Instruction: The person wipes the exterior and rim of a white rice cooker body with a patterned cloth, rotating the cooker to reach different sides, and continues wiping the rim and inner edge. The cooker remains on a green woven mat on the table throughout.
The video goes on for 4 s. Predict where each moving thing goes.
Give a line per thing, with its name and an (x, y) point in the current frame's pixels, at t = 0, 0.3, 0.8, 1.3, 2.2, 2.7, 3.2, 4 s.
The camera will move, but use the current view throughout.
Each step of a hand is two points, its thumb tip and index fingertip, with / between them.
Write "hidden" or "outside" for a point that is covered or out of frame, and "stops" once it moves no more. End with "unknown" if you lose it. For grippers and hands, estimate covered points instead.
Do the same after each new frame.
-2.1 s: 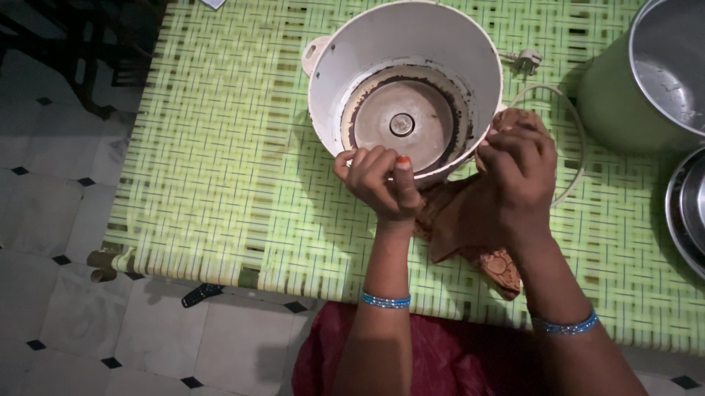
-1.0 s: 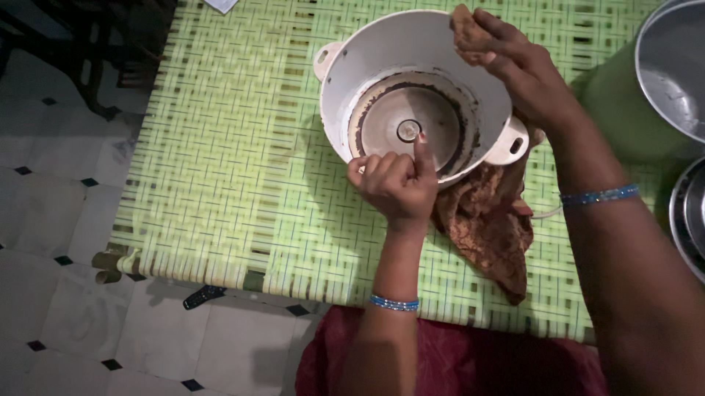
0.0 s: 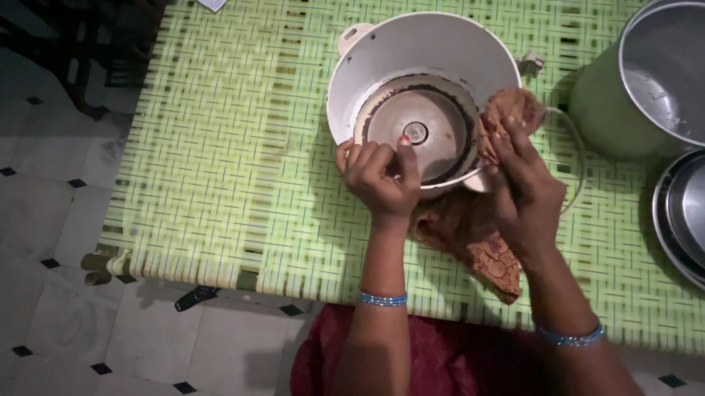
white rice cooker body: (423, 105) (432, 102) (437, 99) (433, 94) stops
brown patterned cloth: (483, 209) (485, 215) (489, 221) (478, 214) (484, 216) (464, 222) (463, 211) (461, 224)
left hand: (403, 136)/(399, 169) (430, 141)/(418, 172) (428, 139)/(418, 168) (439, 140)/(426, 170) (439, 146)/(428, 164) (430, 144)/(418, 172) (422, 141)/(409, 170) (433, 143)/(424, 170)
right hand: (492, 165)/(496, 134) (501, 176)/(508, 153) (522, 177)/(552, 121) (501, 187)/(521, 132) (460, 178)/(509, 144) (460, 184)/(476, 157) (505, 170)/(502, 159) (466, 174)/(494, 155)

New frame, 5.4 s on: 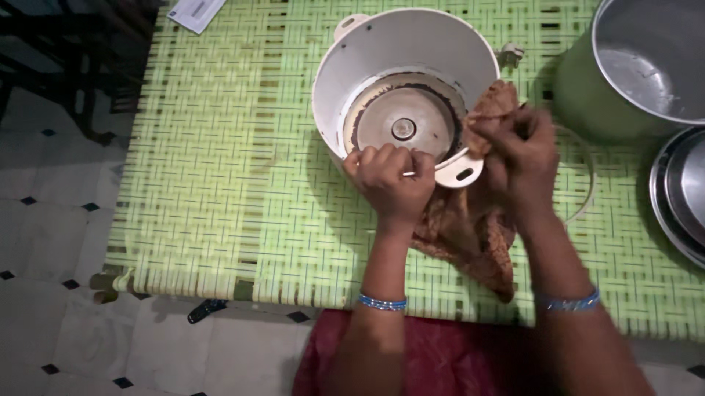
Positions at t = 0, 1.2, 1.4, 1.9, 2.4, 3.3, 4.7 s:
brown patterned cloth: (474, 215) (504, 183) (474, 29) (491, 30) (497, 72) (509, 142) (515, 149)
left hand: (415, 149)/(413, 170) (417, 152)/(413, 173) (429, 151)/(419, 169) (469, 159)/(427, 164) (469, 157)/(427, 166) (470, 153)/(424, 158) (412, 151)/(396, 171)
right hand: (493, 147)/(481, 130) outside/(363, 13) (338, 46)/(336, 42) (359, 35)/(360, 35) unknown

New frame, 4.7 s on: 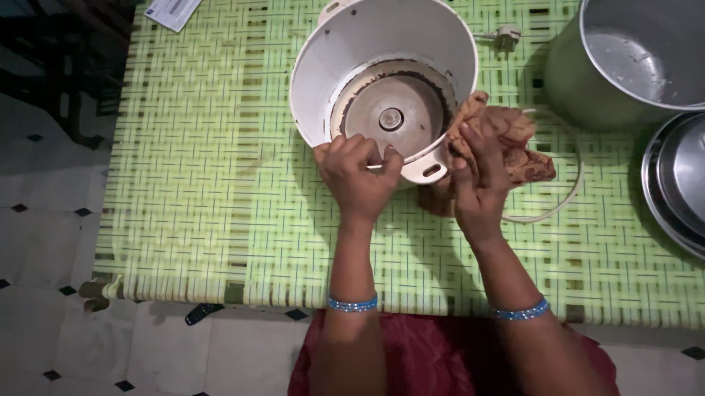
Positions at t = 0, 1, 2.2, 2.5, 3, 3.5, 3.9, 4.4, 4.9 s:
white rice cooker body: (384, 86) (391, 84) (367, 99) (371, 126) (370, 121) (367, 113) (372, 123) stops
brown patterned cloth: (496, 141) (496, 150) (496, 144) (531, 131) (486, 161) (442, 141) (482, 158) (517, 138) (475, 152)
left hand: (392, 147)/(377, 167) (386, 150)/(373, 167) (376, 148)/(353, 137) (378, 162)/(328, 164) (398, 172)/(338, 173) (387, 171)/(335, 169) (394, 183)/(330, 175) stops
right hand: (462, 158)/(476, 125) (459, 162)/(467, 125) (476, 157)/(513, 122) (529, 156)/(566, 123) (440, 164)/(472, 109) (392, 191)/(394, 152) (465, 144)/(482, 104) (568, 109)/(545, 84) (467, 139)/(482, 94)

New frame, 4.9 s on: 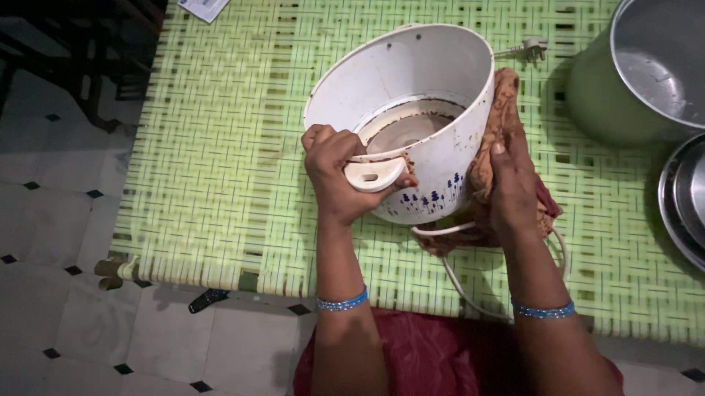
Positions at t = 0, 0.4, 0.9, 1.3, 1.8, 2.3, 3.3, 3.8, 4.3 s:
white rice cooker body: (403, 121) (400, 119) (399, 115) (399, 116) (396, 104) (392, 98) (391, 105) (394, 98) (417, 84)
brown patterned cloth: (498, 160) (495, 154) (454, 154) (496, 159) (504, 166) (471, 160) (480, 171) (471, 168) (494, 191)
left hand: (421, 182)/(358, 171) (422, 183)/(357, 171) (411, 171)/(361, 167) (422, 180)/(359, 169) (421, 150)/(369, 158) (426, 159)/(368, 157) (421, 156)/(365, 156) (426, 145)/(375, 148) (454, 146)/(436, 145)
right hand: (492, 146)/(508, 103) (469, 166)/(503, 116) (405, 201)/(419, 157) (462, 170)/(489, 126) (471, 155)/(495, 114) (410, 162)/(425, 115) (498, 97)/(490, 90) (409, 183)/(439, 137) (486, 179)/(495, 149)

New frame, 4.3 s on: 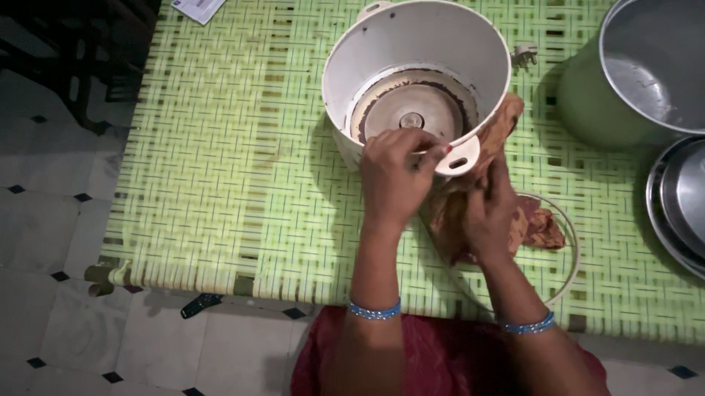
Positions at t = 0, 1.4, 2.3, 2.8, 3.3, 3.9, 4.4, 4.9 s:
brown patterned cloth: (490, 192) (494, 211) (500, 203) (507, 207) (503, 214) (502, 181) (494, 191) (481, 165)
left hand: (451, 148)/(433, 147) (405, 149)/(403, 144) (432, 162)/(431, 161) (437, 160)/(434, 164) (437, 161)/(434, 164) (431, 152)/(437, 157) (433, 154)/(437, 138) (395, 144)/(377, 124)
right hand: (482, 180)/(491, 151) (450, 190)/(465, 167) (435, 192)/(447, 162) (457, 178)/(489, 147) (453, 175)/(455, 157) (515, 167)/(519, 135) (441, 189)/(448, 151) (435, 190)/(465, 145)

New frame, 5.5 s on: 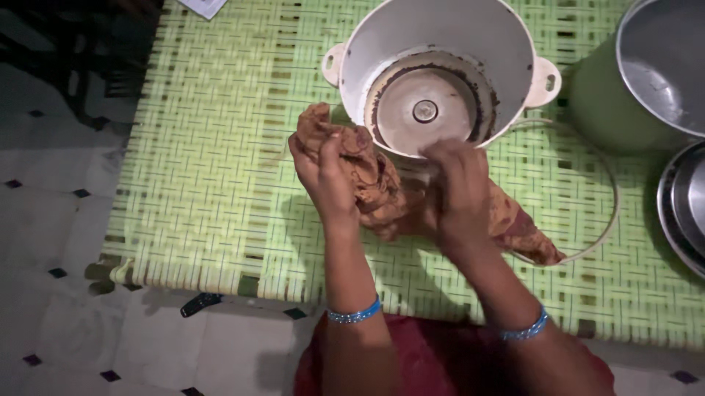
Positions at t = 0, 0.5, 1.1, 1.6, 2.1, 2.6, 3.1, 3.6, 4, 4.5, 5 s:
white rice cooker body: (436, 79) (451, 82) (499, 98) (503, 104) (499, 129) (495, 131) (496, 131) (488, 133) (488, 135) (490, 135) (496, 130)
brown patterned cloth: (380, 187) (371, 198) (381, 181) (373, 181) (371, 174) (381, 126) (404, 114) (404, 138) (397, 165) (396, 179) (378, 191)
left hand: (331, 131)/(315, 115) (309, 130)/(306, 130) (357, 122)/(358, 124) (338, 124)/(330, 111) (336, 122)/(332, 109) outside (517, 37)/(534, 8) (464, 51)/(466, 38) (414, 71)/(429, 51) (397, 104)/(395, 86) (399, 138)/(370, 103)
right hand: (432, 190)/(421, 152) (445, 168)/(455, 161) (449, 195)/(450, 161) (434, 193)/(463, 196) (447, 226)/(455, 204) (467, 220)/(456, 213) (464, 216)/(463, 218) (460, 220)/(461, 221) stops

